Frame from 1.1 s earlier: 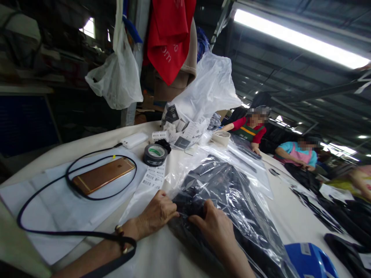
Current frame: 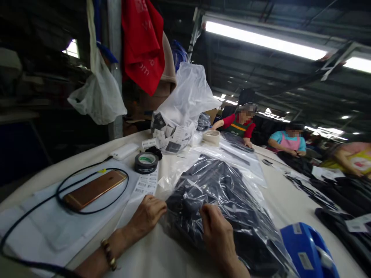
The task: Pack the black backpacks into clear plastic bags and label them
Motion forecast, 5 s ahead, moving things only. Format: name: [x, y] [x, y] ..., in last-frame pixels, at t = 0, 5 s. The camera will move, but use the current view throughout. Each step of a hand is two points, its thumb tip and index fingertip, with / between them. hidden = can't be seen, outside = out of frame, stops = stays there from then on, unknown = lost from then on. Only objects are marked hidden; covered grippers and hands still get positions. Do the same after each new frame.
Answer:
black backpack in clear plastic bag: [220, 212] [208, 185]
strip of barcode labels: [141, 195] [142, 203]
left hand: [164, 208]/[164, 214] [148, 196]/[146, 191]

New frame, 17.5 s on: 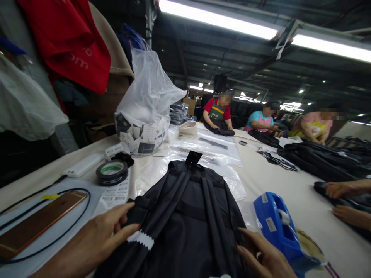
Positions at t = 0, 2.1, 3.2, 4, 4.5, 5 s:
black backpack: [185, 224] [193, 185] [188, 187] [187, 187] [189, 185] [192, 186]
black and white hang tag: [194, 158] [192, 156] [187, 155] [187, 162] [188, 162] [192, 169]
left hand: [140, 212]/[138, 200] [190, 161]/[188, 161] [182, 160]/[181, 162] [182, 164]/[182, 166] [183, 169]/[186, 166] unknown
right hand: [237, 247]/[234, 231] [202, 182]/[197, 173] [194, 166]/[196, 167] [193, 168]/[197, 169] [197, 165]/[194, 162] [190, 168]/[189, 175]

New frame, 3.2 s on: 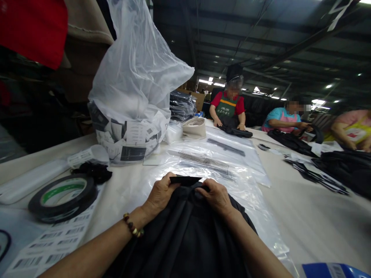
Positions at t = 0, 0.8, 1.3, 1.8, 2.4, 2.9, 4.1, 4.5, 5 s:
black backpack: [185, 236] [184, 235] [186, 244] [191, 253] [188, 248] stops
black and white hang tag: [185, 181] [185, 191] [183, 213] [191, 231] [207, 216] [214, 223] [191, 191] [190, 193] [204, 231]
left hand: [178, 183]/[177, 184] [177, 191]/[178, 192] [177, 208]/[182, 200] unknown
right hand: [198, 188]/[201, 189] [197, 191]/[202, 193] [203, 192]/[199, 185] [188, 210]/[187, 218] [216, 214]/[210, 206] [221, 217]/[214, 205] [199, 201]/[195, 212] [199, 204]/[201, 206] [206, 209]/[204, 206]

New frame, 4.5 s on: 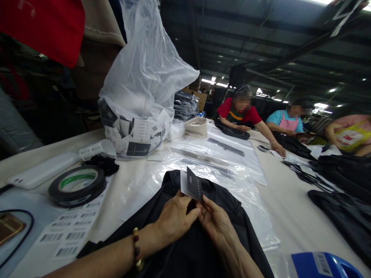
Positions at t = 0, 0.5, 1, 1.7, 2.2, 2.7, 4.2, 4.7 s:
black backpack: [188, 239] [188, 239] [188, 239] [188, 239] [188, 239] [201, 232] [196, 233] [195, 225]
black and white hang tag: [192, 185] [203, 218] [209, 225] [192, 222] [192, 222] [192, 222] hidden hidden
left hand: [195, 207]/[197, 204] [178, 222]/[181, 196] [182, 215]/[180, 190] [184, 237]/[189, 208] unknown
right hand: [199, 195]/[201, 198] [206, 200]/[204, 197] [210, 204]/[206, 203] [217, 218]/[212, 213] outside [330, 266]/outside [207, 192]/[205, 190] unknown

